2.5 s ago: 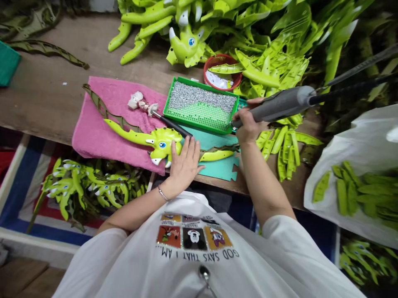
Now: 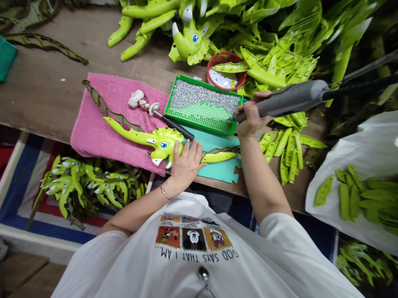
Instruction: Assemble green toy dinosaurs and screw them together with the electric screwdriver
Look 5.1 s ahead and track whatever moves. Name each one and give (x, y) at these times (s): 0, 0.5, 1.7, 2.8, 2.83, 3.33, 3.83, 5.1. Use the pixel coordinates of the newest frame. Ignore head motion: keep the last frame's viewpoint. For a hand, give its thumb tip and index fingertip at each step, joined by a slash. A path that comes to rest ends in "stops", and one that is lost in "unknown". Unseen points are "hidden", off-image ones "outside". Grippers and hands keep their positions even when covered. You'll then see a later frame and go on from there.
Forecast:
green toy dinosaur bow: (164, 145) (165, 144) (165, 146) (165, 145) (165, 145) (165, 145) (167, 146) (113, 186)
gray electric screwdriver: (287, 100) (283, 95) (304, 143) (326, 114) (333, 121) (300, 166) (296, 150) (214, 100)
left hand: (204, 163)/(200, 144) (205, 163)/(201, 145) (206, 162)/(201, 144) (203, 159)/(222, 153) (203, 159)/(221, 153) (204, 160)/(221, 152) (209, 165)/(221, 154) (112, 197)/(90, 187)
right hand: (250, 99)/(257, 98) (247, 96)/(252, 97) (240, 138)/(249, 126) (264, 112)/(263, 110) (266, 119)/(264, 116) (247, 155)/(250, 155) (235, 151)/(241, 139) (186, 167)/(190, 159)

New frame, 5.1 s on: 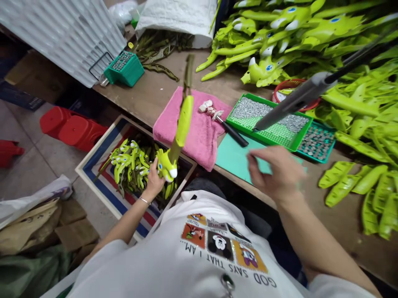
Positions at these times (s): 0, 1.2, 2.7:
green toy dinosaur bow: (168, 163) hidden (183, 163)
hammer with cloth-wrapped head: (221, 123) (208, 153) (226, 127)
right hand: (250, 154)/(254, 151) (210, 161)/(204, 151) (227, 133)/(226, 121)

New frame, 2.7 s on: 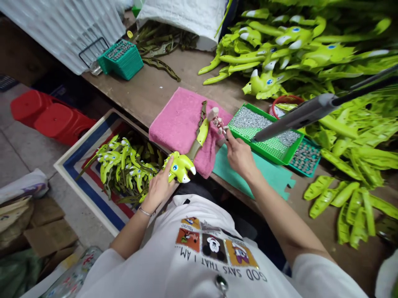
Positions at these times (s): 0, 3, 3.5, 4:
green toy dinosaur bow: (179, 167) (216, 149) (119, 156) (114, 164)
left hand: (172, 179)/(171, 157) (233, 165)/(219, 165) (145, 169)/(140, 161) (102, 164)/(106, 164)
right hand: (227, 141)/(226, 128) (222, 159)/(224, 161) (207, 169)/(212, 159) (210, 168)/(211, 164)

